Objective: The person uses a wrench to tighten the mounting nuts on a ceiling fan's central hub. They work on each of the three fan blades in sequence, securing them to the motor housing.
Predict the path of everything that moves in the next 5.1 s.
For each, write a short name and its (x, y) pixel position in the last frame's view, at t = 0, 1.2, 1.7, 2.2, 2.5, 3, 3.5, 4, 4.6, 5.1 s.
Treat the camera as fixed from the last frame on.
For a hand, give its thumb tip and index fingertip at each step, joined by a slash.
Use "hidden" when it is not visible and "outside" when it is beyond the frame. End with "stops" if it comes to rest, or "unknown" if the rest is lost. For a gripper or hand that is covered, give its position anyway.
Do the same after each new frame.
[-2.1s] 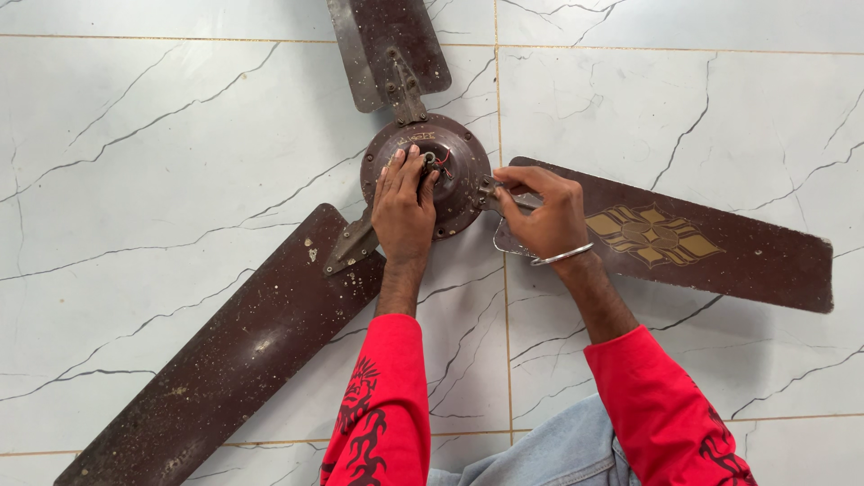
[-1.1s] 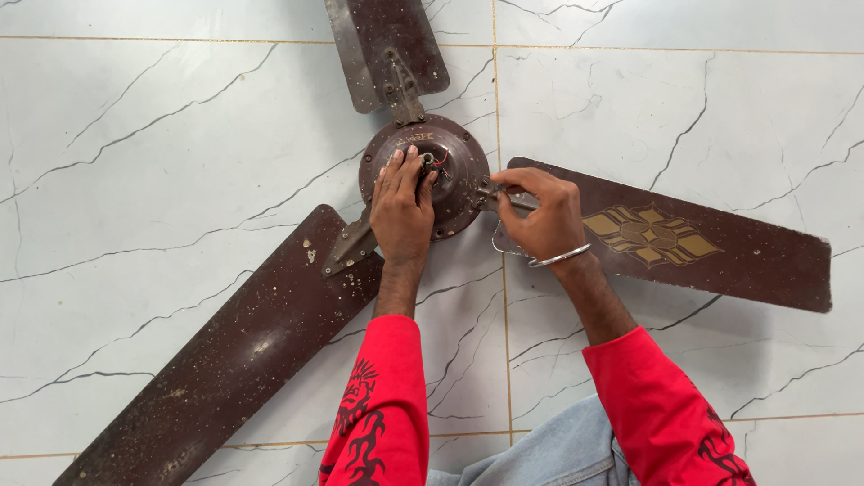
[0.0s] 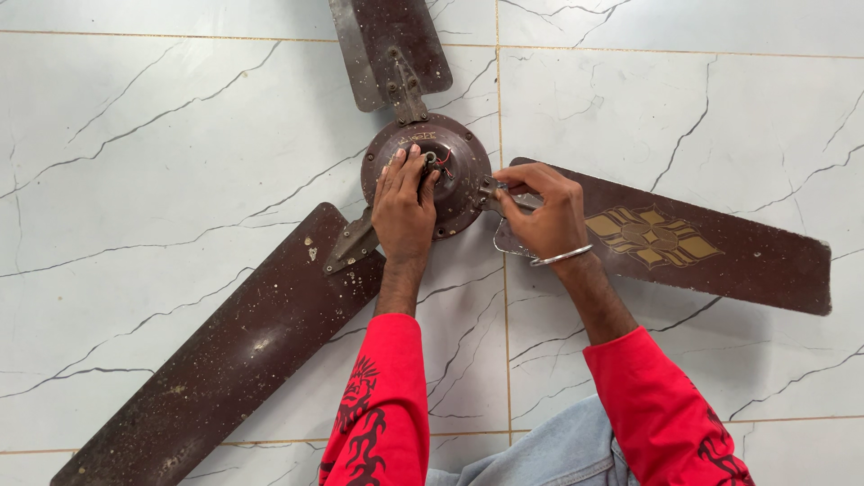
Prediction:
right hand: (498, 191)/(497, 176) (485, 200)/(494, 188) (504, 186)/(509, 171) (494, 197)/(491, 185) (482, 200)/(482, 190) (486, 225)/(515, 186) (505, 212)/(512, 178) (501, 222)/(508, 189) (490, 215)/(503, 176) (490, 213)/(503, 175)

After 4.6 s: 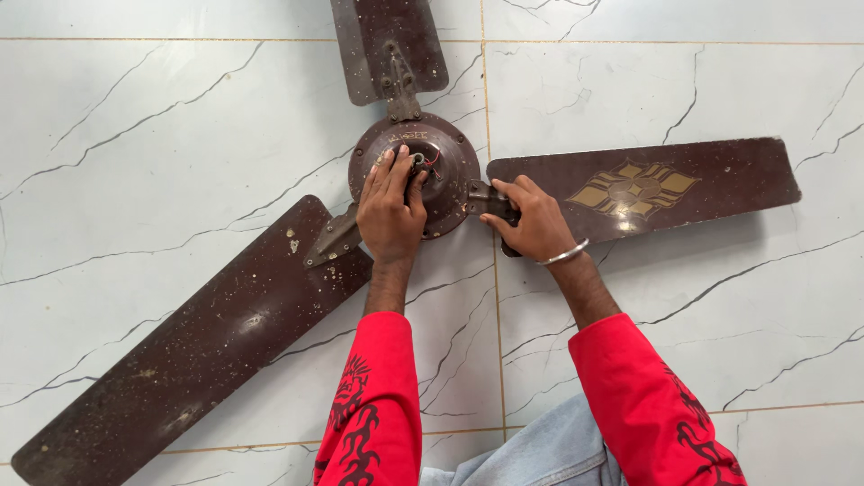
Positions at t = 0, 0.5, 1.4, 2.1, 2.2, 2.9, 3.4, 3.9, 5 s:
small screwdriver: hidden hidden (489, 198) (492, 199) (490, 199) (464, 269) (466, 272) (515, 226) (571, 190)
small dark bolt: hidden hidden hidden (478, 203) (480, 209) (453, 269) (455, 289) stops
right hand: (482, 219)/(494, 180) (482, 218)/(494, 179) (477, 214)/(496, 180) (491, 206)/(485, 194) (483, 220)/(483, 209) (459, 275)/(454, 265) (458, 275)/(454, 268) (490, 225)/(483, 220) (555, 179)/(558, 173)

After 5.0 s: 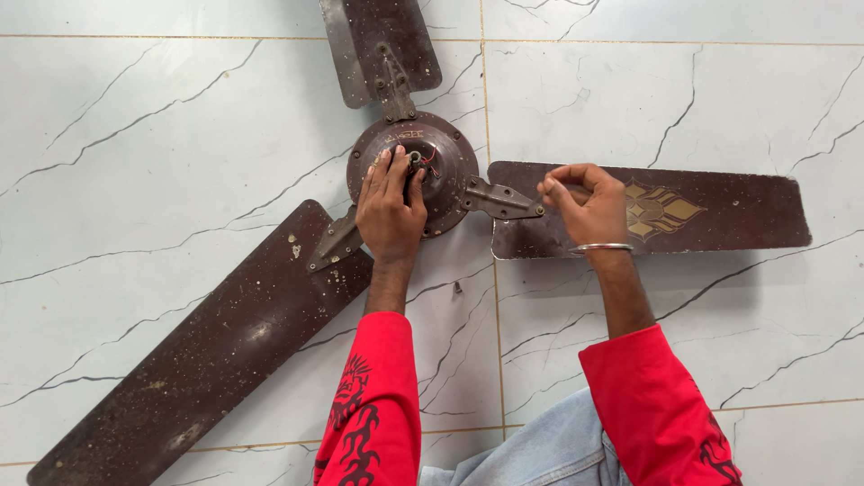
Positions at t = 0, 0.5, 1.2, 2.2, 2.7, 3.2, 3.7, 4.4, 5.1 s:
small screwdriver: (564, 189) (535, 192) (512, 179) (487, 181) (483, 179) (476, 181) (480, 172) stops
left hand: (418, 170)/(406, 153) (425, 166)/(406, 162) (416, 165)/(408, 142) (417, 163)/(406, 137) stops
right hand: (549, 178)/(551, 173) (533, 189)/(531, 179) (510, 178)/(513, 165) (493, 180)/(484, 175) (503, 174)/(487, 173) (491, 181)/(497, 179) (483, 181)/(500, 176) (494, 182)/(507, 182) (491, 171)/(520, 178)

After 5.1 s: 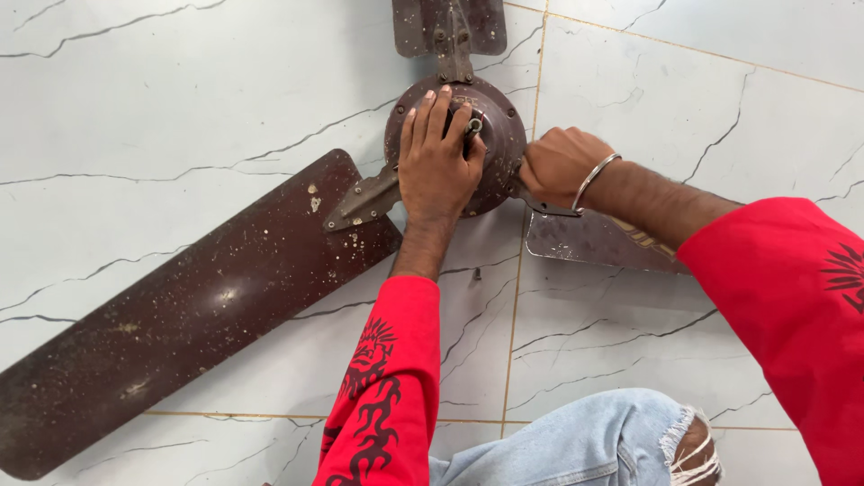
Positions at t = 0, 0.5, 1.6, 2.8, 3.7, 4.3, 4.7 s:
small screwdriver: (524, 169) (526, 164) (533, 164) stops
right hand: (532, 166)/(557, 179) (545, 170)/(554, 174) (542, 166)/(547, 179) (549, 158)/(566, 150) (536, 164)/(539, 173) (551, 160)/(567, 151) (538, 155)/(545, 185)

